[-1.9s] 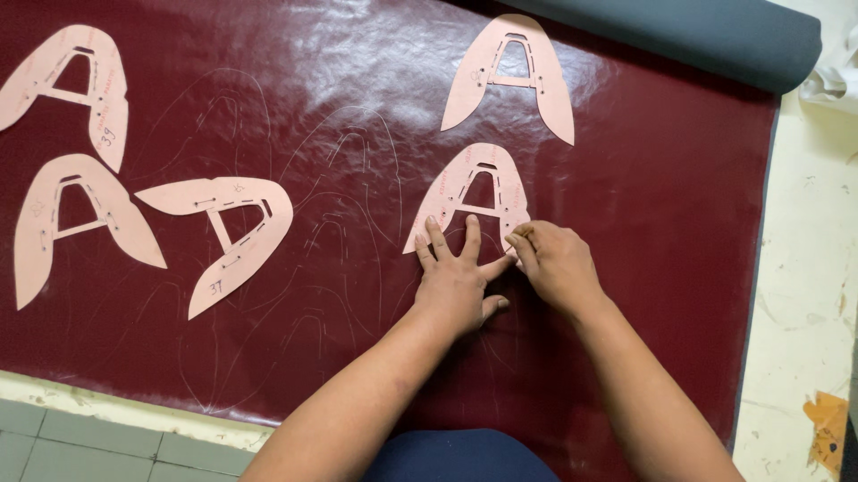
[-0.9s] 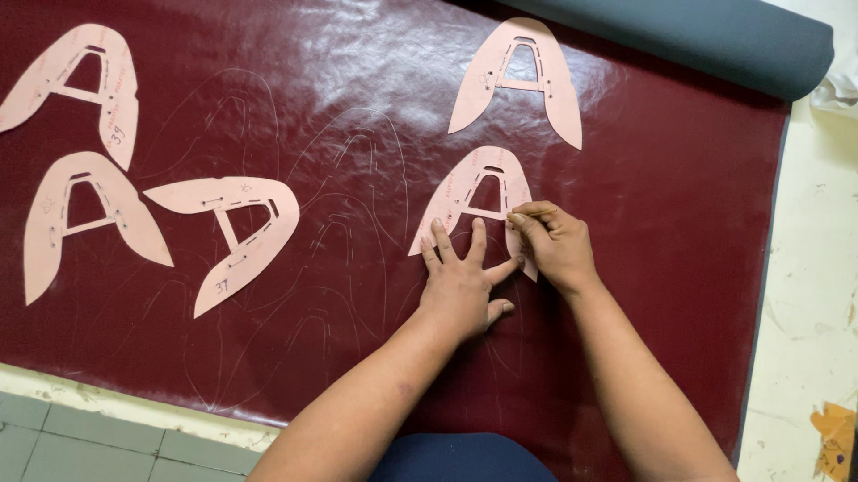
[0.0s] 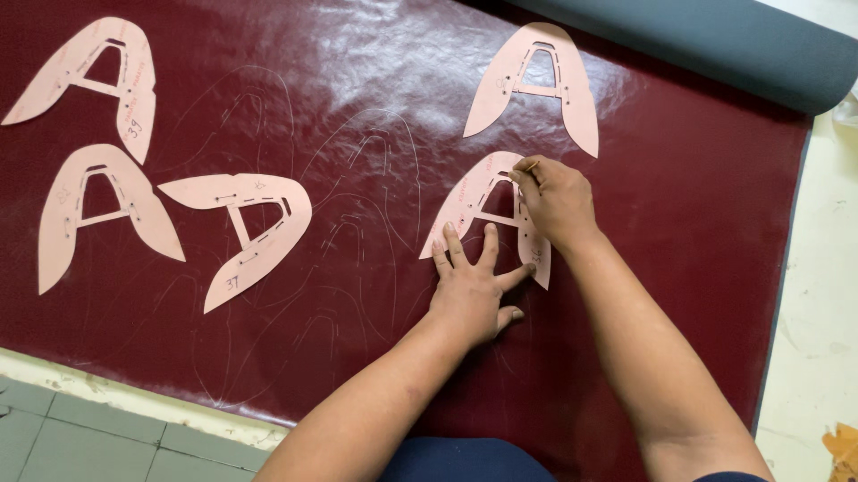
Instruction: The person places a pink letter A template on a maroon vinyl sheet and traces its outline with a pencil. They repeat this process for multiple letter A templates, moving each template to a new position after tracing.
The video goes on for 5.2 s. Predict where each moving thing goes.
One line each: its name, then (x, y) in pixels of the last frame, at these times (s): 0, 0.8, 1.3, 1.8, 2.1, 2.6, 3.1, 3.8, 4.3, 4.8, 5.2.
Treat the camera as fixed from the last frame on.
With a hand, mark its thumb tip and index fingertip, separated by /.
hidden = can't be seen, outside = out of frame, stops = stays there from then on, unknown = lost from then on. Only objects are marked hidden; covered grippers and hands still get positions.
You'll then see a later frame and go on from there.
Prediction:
thin yellow pencil: (524, 169) (499, 206) (494, 205) (525, 197) (511, 208) (474, 234) (441, 253) (491, 200) (485, 212) (505, 188) (501, 179)
left hand: (519, 318)/(533, 267) (515, 317)/(525, 272) (514, 317)/(519, 276) (450, 240)/(459, 225) (448, 233)/(456, 231) (438, 242)/(453, 227) (436, 244)/(451, 226) (438, 235)/(451, 219) (439, 238)/(450, 221) (446, 224)/(469, 205) (465, 218)/(470, 208)
right hand: (514, 173)/(517, 172) (491, 210)/(492, 206) (487, 211)/(484, 207) (516, 195)/(510, 195) (498, 208)/(493, 207) (464, 241)/(466, 234) (433, 266)/(430, 256) (483, 201)/(484, 197) (475, 215)/(477, 210) (496, 192)/(494, 190) (488, 186)/(492, 182)

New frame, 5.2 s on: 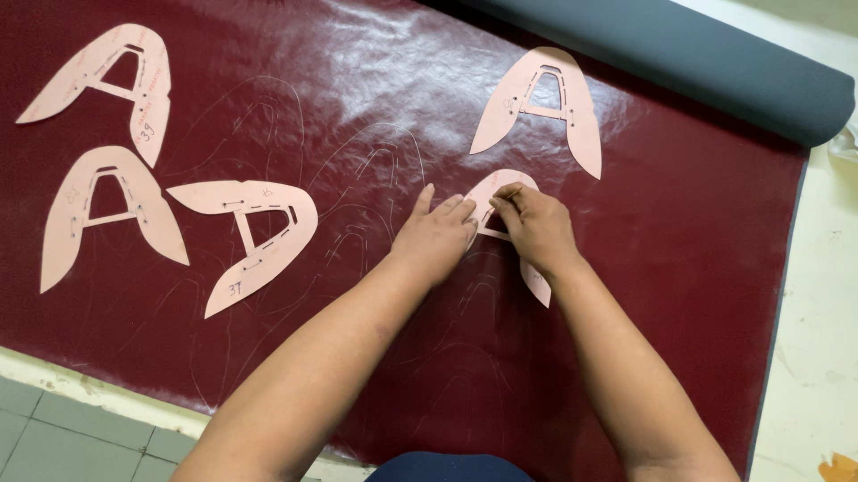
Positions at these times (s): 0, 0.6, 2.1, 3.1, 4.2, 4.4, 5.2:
pink A-shaped template: (496, 229) (499, 229) (502, 232) (500, 231) (499, 233) (498, 232) (544, 296)
thin yellow pencil: (507, 197) (518, 186) (547, 188) (540, 223) (559, 252) (554, 258) (609, 351)
left hand: (469, 233)/(474, 224) (471, 233)/(485, 217) (474, 233)/(498, 216) (477, 244)/(508, 240) (478, 243)/(509, 241) (477, 244)/(510, 241) (431, 347)/(435, 301)
right hand: (494, 203)/(498, 199) (506, 189)/(510, 186) (534, 187)/(533, 188) (530, 219)/(532, 217) (548, 251)/(546, 248) (544, 253)/(543, 252) (598, 360)/(596, 354)

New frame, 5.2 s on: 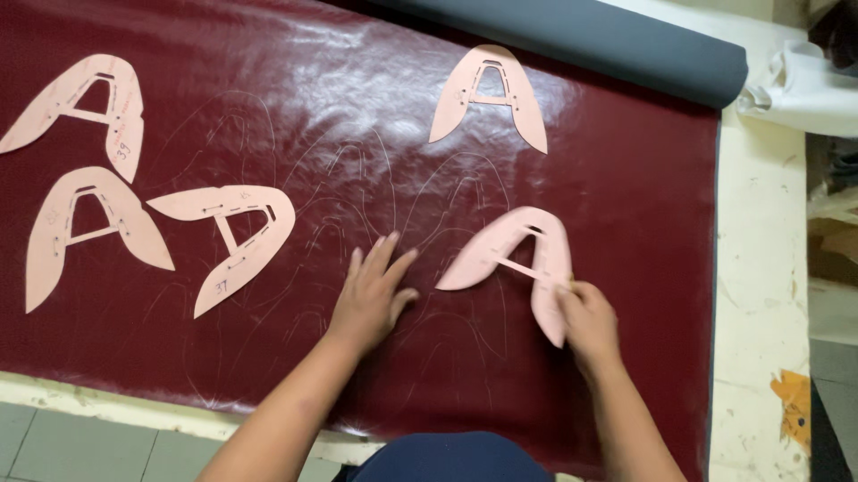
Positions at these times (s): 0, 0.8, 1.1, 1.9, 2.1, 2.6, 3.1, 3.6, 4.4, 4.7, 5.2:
pink A-shaped template: (517, 264) (571, 321) (553, 315) (556, 309) (565, 309) stops
thin yellow pencil: (571, 283) (633, 401) (610, 396) (560, 437) (484, 445) (470, 357) (470, 352) (487, 261) (489, 233) (497, 168) (491, 155)
left hand: (414, 291)/(413, 248) (357, 388)/(345, 351) (350, 394)/(340, 356) (333, 417)/(309, 359) (332, 411)/(309, 356) (346, 392)/(326, 342) (352, 384)/(332, 336) (352, 376)/(332, 327) (355, 368)/(335, 320) (358, 359)/(337, 312) (361, 352)/(340, 307)
right hand: (562, 291)/(561, 289) (619, 395)/(634, 382) (600, 395)/(606, 385) (542, 421)/(536, 413) (501, 418)/(479, 414) (453, 356)/(455, 347) (455, 349)/(454, 345) (472, 258)/(475, 253) (472, 224)/(472, 223) (478, 154)/(480, 152) (476, 145)/(476, 144)

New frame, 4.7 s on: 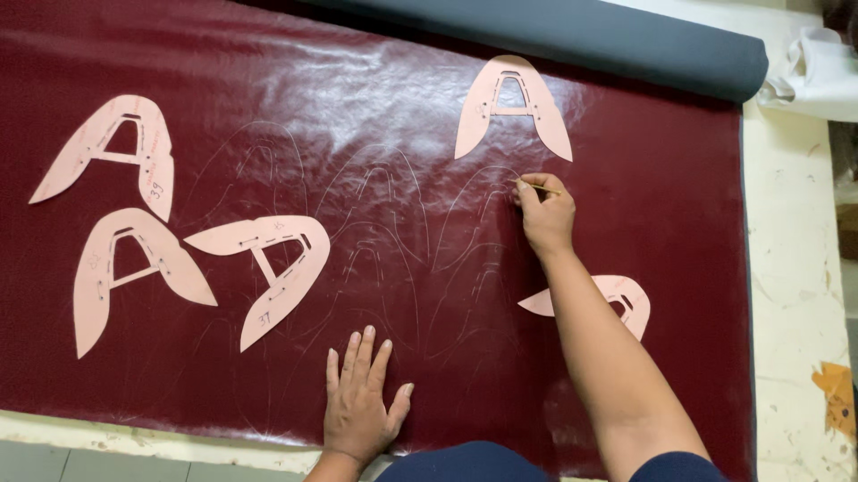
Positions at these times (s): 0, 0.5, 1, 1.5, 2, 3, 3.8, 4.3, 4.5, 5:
pink A-shaped template: (606, 308) (606, 308) (606, 308) (606, 308) (601, 328) (619, 336) (544, 339) (482, 204) stops
pink A-shaped template marked 39: (117, 154) (117, 154) (117, 154) (117, 154) (117, 154) (117, 154) (117, 154) (117, 154) (117, 154) (42, 161)
pink A-shaped template: (133, 273) (133, 273) (133, 273) (133, 273) (133, 273) (133, 273) (133, 273) (133, 273) (133, 273) (206, 237)
pink A-shaped template marked 37: (267, 266) (267, 266) (267, 266) (267, 266) (267, 266) (267, 266) (267, 266) (267, 266) (267, 266) (201, 274)
thin yellow pencil: (538, 187) (528, 173) (514, 187) (553, 300) (640, 425) (623, 457) (563, 464) (382, 376) (315, 385) (150, 395)
left hand: (408, 388)/(384, 341) (410, 379)/(386, 335) (408, 382)/(384, 339) (402, 397)/(378, 353) (393, 436)/(374, 381) outside/(308, 445) (339, 480)/(329, 433) outside/(283, 447) (148, 462)/(150, 424) (29, 380)/(9, 331)
right hand: (518, 174)/(518, 172) (512, 164)/(511, 162) (500, 181)/(497, 186) (548, 313)/(532, 296) (599, 422)/(627, 404) (601, 448)/(631, 435) (546, 460)/(560, 438) (361, 367)/(379, 336) (306, 375)/(325, 349) (153, 401)/(140, 359)

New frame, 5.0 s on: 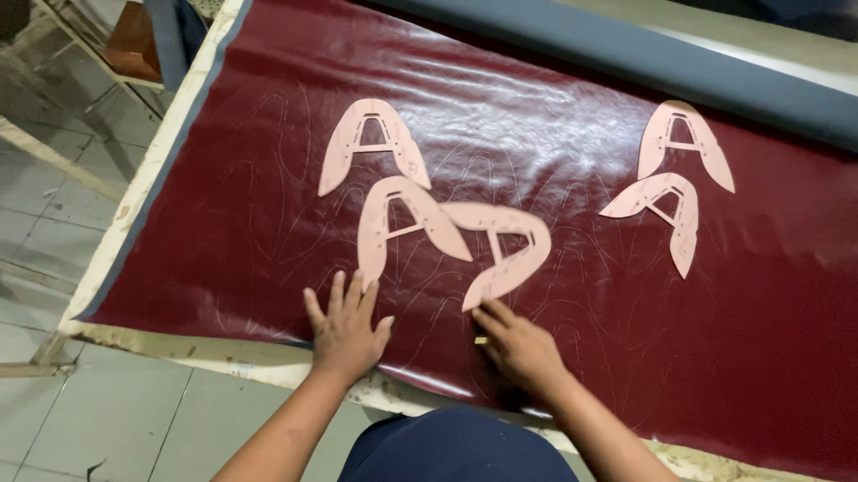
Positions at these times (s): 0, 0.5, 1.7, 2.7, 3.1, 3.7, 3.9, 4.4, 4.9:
pink A-shaped template marked 39: (373, 145) (364, 260) stops
pink A-shaped template: (404, 228) (353, 267) stops
pink A-shaped template marked 37: (499, 248) (553, 264) stops
thin yellow pencil: (483, 340) (553, 302) outside outside (427, 382) (444, 317) (443, 312) (444, 316) (554, 370)
maroon vinyl sheet: (530, 225) (530, 234) (528, 267) (522, 278) (508, 283) (493, 297) (491, 303) (480, 304) (479, 296)
left hand: (391, 316)/(372, 275) (388, 297)/(376, 265) (348, 451)/(354, 436) (290, 441)/(290, 422) (250, 363)/(246, 326) (279, 312)/(273, 276) (298, 300)/(297, 264) (289, 285)/(299, 257) (287, 287)/(296, 258)
right hand: (483, 346)/(474, 309) (541, 301)/(551, 286) outside/(535, 476) (486, 479)/(494, 474) (419, 370)/(434, 346) (436, 306)/(454, 283) (433, 303)/(452, 279) (432, 305)/(452, 283) (546, 355)/(565, 340)

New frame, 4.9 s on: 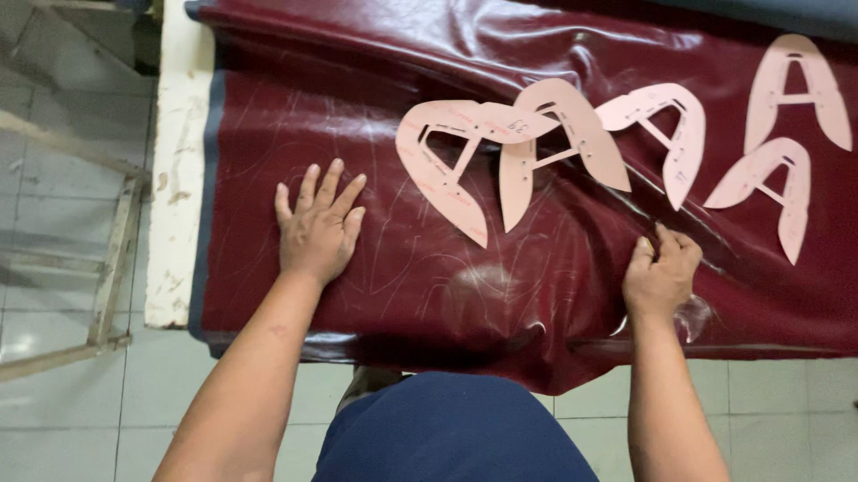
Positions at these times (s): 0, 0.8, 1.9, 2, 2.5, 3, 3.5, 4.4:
pink A-shaped template marked 39: (463, 157) (463, 157) (315, 189) (309, 190) (320, 191) (394, 170) (438, 161) (436, 164)
pink A-shaped template: (556, 151) (556, 151) (595, 188) (579, 181) (587, 160) (634, 153) stops
thin yellow pencil: (650, 246) (651, 276) (641, 237) (628, 227) (622, 222) (562, 220) (501, 218) (512, 229)
left hand: (362, 209)/(362, 175) (351, 240)/(330, 197) (346, 247)/(330, 231) (339, 246)/(320, 236) (367, 259)/(295, 215) (398, 242)/(364, 185) (381, 204)/(382, 174) (372, 202)/(382, 178)
right hand: (642, 232)/(660, 215) (639, 269)/(653, 259) (610, 235)/(607, 224) (599, 228)/(595, 215) (612, 209)/(611, 200) (573, 204)/(584, 187) (495, 235)/(500, 206) (513, 238)/(503, 218)

